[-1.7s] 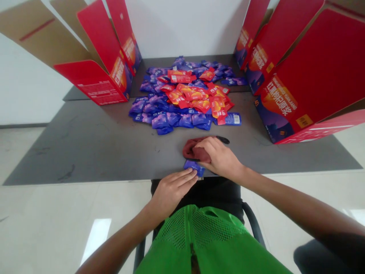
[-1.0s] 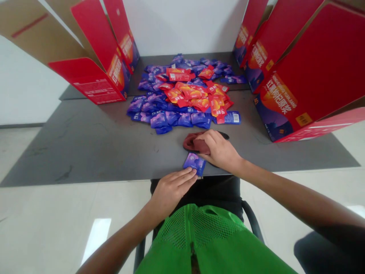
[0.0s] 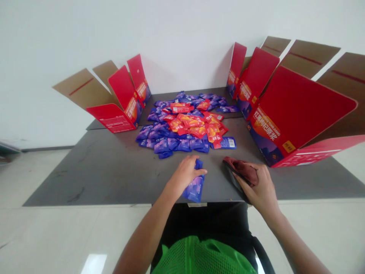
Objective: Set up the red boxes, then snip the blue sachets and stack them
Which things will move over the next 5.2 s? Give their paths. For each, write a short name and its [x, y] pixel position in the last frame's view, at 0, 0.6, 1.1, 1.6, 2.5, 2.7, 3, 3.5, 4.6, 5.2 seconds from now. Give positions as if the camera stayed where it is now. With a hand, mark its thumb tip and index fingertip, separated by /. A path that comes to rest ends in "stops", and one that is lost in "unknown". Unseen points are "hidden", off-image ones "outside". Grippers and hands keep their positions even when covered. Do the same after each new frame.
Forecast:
reddish-brown and gray cloth: [240, 174] [241, 173] [202, 171] [191, 154] [193, 164] [193, 155] [189, 194] [193, 157] [224, 179] [217, 180]
left hand: [205, 172]/[200, 161] [203, 213]/[204, 196] [198, 210]/[204, 202] [197, 211]/[203, 203] [196, 211]/[202, 205] [196, 210]/[202, 205] [195, 210]/[201, 206] [196, 209]/[201, 206] stops
right hand: [236, 175]/[243, 165] [235, 175]/[242, 164] [201, 182]/[199, 167] [193, 162]/[188, 153] [195, 179]/[191, 169] [197, 160]/[193, 152] [195, 197]/[190, 185] [194, 164]/[191, 155] [222, 171]/[225, 161] [207, 209]/[208, 172]

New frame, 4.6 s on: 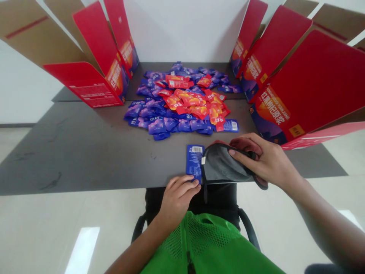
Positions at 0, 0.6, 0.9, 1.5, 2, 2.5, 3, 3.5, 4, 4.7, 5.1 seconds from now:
reddish-brown and gray cloth: [231, 162] [221, 163] [219, 157] [201, 154] [192, 170] [187, 174] [194, 149] [196, 143] [198, 140] [188, 172] [191, 159]
blue sachet: [195, 162] [195, 162] [196, 163] [196, 166] [195, 156] [196, 155] [196, 165] [196, 163] [197, 162] [197, 153] [194, 172]
right hand: [231, 154]/[232, 144] [209, 191]/[211, 155] [218, 164]/[213, 153] [202, 159]/[195, 155] [196, 176]/[188, 170] [193, 178]/[185, 171] [194, 157]/[187, 150] [194, 151]/[188, 145] [196, 148]/[189, 140] [194, 172]/[185, 166] [195, 164]/[187, 157]

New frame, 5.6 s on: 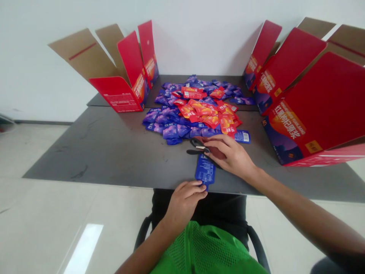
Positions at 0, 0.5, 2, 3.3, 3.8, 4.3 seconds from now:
reddish-brown and gray cloth: [211, 148] [208, 147] [203, 172] [254, 157] [252, 159] [251, 160]
blue sachet: [206, 168] [205, 168] [206, 167] [133, 143] [112, 134] [115, 136]
left hand: [204, 195]/[209, 195] [204, 194]/[209, 194] [204, 194]/[208, 194] [120, 138]/[122, 140] [103, 136]/[100, 134] [170, 139]/[169, 130]
right hand: [207, 157]/[202, 148] [206, 154]/[202, 146] [206, 176]/[199, 168] [254, 159]/[254, 151] unknown

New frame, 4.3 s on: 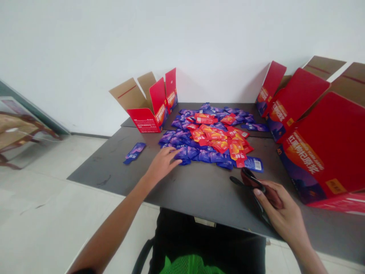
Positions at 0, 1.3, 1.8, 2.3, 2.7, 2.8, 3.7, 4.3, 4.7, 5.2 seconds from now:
reddish-brown and gray cloth: [261, 192] [259, 192] [261, 187] [260, 189] [252, 186] [243, 186] [209, 194] [219, 176] [203, 199] [203, 198]
blue sachet: [181, 154] [175, 152] [201, 188] [210, 194] [211, 193] [210, 193] [209, 195] [208, 196] [210, 188] [210, 187]
left hand: [180, 160]/[180, 151] [166, 157]/[172, 151] [190, 182]/[189, 178] [202, 214]/[212, 210] [207, 226]/[213, 215] [206, 226]/[212, 217] [202, 225]/[210, 220] [203, 223]/[211, 219] [202, 221]/[210, 220] [203, 220]/[210, 221]
right hand: [256, 193]/[257, 183] [257, 192]/[258, 183] [259, 190]/[260, 181] [257, 190]/[259, 180] [246, 187]/[246, 175] [237, 189]/[237, 176] [209, 200]/[203, 191] [215, 182]/[211, 173] [204, 202]/[198, 195] [204, 202]/[199, 193]

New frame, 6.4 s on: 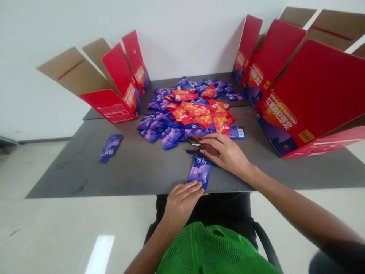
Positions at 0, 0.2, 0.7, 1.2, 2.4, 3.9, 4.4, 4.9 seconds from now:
reddish-brown and gray cloth: [206, 147] [190, 181] [191, 180] [191, 177] [198, 160] [202, 156] [199, 159] [198, 166]
blue sachet: [200, 171] [201, 162] [201, 162] [201, 160] [198, 173] stops
right hand: [203, 152]/[198, 143] [193, 183]/[185, 176] [195, 183]/[187, 175] [194, 181]/[187, 173] [198, 165]/[194, 157] [201, 161]/[197, 154] [199, 164]/[194, 157] [197, 169]/[192, 162]

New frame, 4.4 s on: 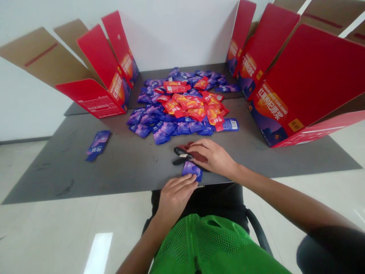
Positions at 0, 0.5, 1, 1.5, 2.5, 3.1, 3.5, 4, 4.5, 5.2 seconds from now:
reddish-brown and gray cloth: [193, 154] [192, 160] [192, 164] [185, 178] [197, 141] [250, 159] [250, 158] [251, 157] [210, 161] [199, 170]
blue sachet: [193, 167] [193, 169] [193, 165] [194, 159] [193, 164] [197, 164] [192, 164] [203, 162] [201, 168] [201, 157]
left hand: [195, 187]/[200, 185] [195, 187]/[199, 186] [195, 188]/[199, 186] [191, 186]/[195, 191] [195, 188]/[200, 185] [202, 148]/[194, 138] [202, 148]/[201, 140] [209, 185]/[212, 179] [206, 191]/[209, 185] [202, 194]/[208, 187]
right hand: [193, 158]/[188, 152] [192, 163]/[186, 156] [193, 168]/[187, 162] [189, 182]/[181, 175] [196, 146]/[192, 138] [249, 157]/[250, 148] [249, 158]/[250, 149] [250, 158]/[252, 149] [209, 168]/[204, 156] [200, 172]/[192, 165]

